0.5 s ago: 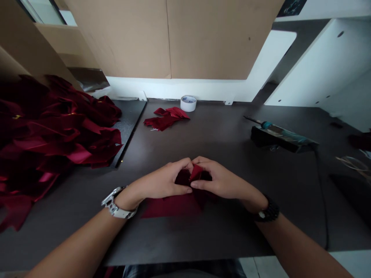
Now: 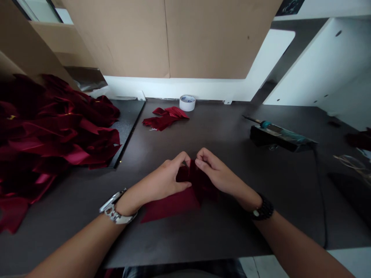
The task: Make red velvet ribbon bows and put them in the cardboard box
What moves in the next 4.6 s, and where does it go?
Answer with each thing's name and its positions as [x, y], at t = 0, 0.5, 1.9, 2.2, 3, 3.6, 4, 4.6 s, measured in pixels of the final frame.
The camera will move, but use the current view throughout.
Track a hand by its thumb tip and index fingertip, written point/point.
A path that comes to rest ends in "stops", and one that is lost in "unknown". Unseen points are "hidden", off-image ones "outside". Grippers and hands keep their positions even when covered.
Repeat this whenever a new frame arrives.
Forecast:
red velvet ribbon bow: [190, 184] [191, 183] [201, 186] [189, 179] [192, 180] [193, 179] [194, 179] [198, 177]
left hand: [192, 183]/[190, 170] [192, 183]/[188, 169] [194, 177]/[197, 174] [188, 168]/[187, 168] [194, 166]/[192, 170] [194, 168]/[194, 169] [193, 170]/[196, 171] [195, 169]/[197, 166]
right hand: [194, 161]/[201, 166] [189, 170]/[193, 171] [201, 157]/[200, 152] [192, 182]/[191, 175] [195, 173]/[197, 184] [194, 173]/[196, 175] [192, 171]/[198, 172] [194, 167]/[196, 163]

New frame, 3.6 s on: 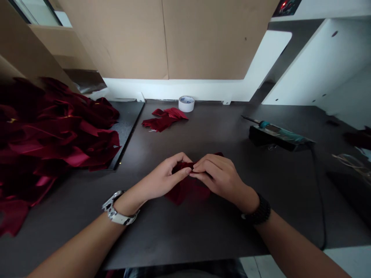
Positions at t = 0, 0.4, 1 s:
right hand: [192, 174]/[194, 176] [190, 171]/[197, 172] [192, 168]/[194, 164]

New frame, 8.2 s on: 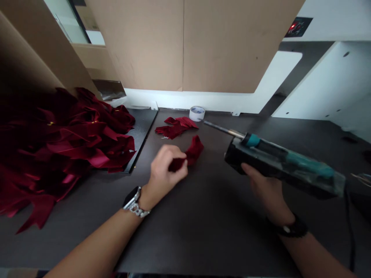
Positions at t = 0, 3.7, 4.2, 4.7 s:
teal and black glue gun: [281, 164] [292, 152] stops
red velvet ribbon bow: hidden outside hidden [191, 198]
left hand: [185, 162]/[186, 159] outside unknown

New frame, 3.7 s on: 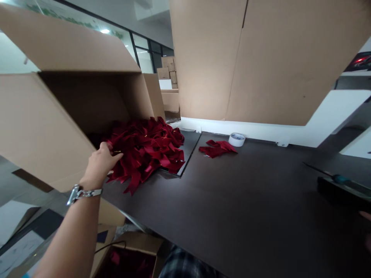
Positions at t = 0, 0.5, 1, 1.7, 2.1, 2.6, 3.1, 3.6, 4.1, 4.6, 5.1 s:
red velvet ribbon bow: [115, 157] [171, 233] [231, 210] [233, 202] stops
short red velvet strip: hidden hidden hidden [217, 147] [243, 176] [242, 188] [240, 187] [244, 184] [243, 184] [243, 184] [247, 183]
left hand: [123, 152]/[112, 154] [186, 249]/[174, 245] [227, 175]/[226, 176] [223, 143]/[220, 142] [237, 169]/[235, 171] [243, 187]/[238, 187] [242, 184]/[241, 188] [244, 190]/[242, 187] [242, 186]/[240, 184] [240, 184]/[238, 184] [245, 184]/[242, 186]

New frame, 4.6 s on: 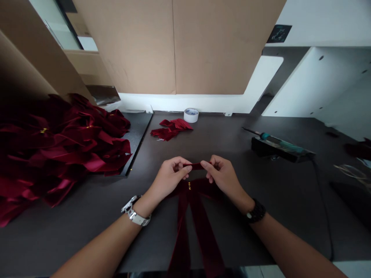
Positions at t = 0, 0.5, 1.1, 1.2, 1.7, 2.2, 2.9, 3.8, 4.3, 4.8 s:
red velvet ribbon bow: [189, 187] [189, 187] [189, 187] [189, 187] [192, 184] [192, 184] [193, 179] [195, 178] [201, 185] [191, 180]
short red velvet strip: [196, 166] [199, 165] [197, 162] [199, 163] [196, 176] [197, 174] [196, 168] [197, 169] [199, 175] [192, 170]
left hand: [193, 167]/[192, 167] [197, 167]/[195, 169] [195, 165]/[192, 167] [195, 165]/[192, 166] [191, 186]/[190, 179] [189, 181]/[191, 176] [195, 184]/[192, 174] [192, 181]/[192, 171] [196, 185]/[200, 183] [191, 171]/[187, 178]
right hand: [201, 161]/[212, 171] [195, 167]/[198, 170] [196, 166]/[195, 166] [197, 163]/[198, 166] [195, 181]/[195, 182] [196, 177]/[193, 176] [194, 172]/[192, 175] [194, 168]/[196, 175] [198, 172]/[196, 172] [192, 194]/[191, 179]

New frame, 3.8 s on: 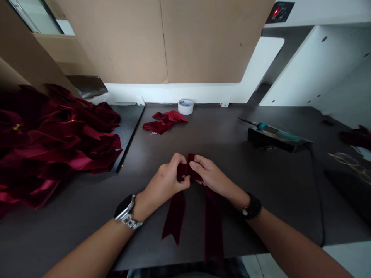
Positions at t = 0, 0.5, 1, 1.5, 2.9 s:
red velvet ribbon bow: [189, 172] [196, 179] [184, 175] [188, 178] [193, 179]
short red velvet strip: [191, 163] [193, 169] [185, 165] [189, 168] [191, 170]
left hand: [186, 176]/[186, 165] [189, 180]/[194, 177] [184, 166]/[181, 173] [190, 170]/[186, 174] [194, 173]/[191, 175]
right hand: [188, 162]/[190, 169] [192, 166]/[189, 167] [185, 189]/[184, 174] [187, 176]/[190, 181] [192, 174]/[196, 171]

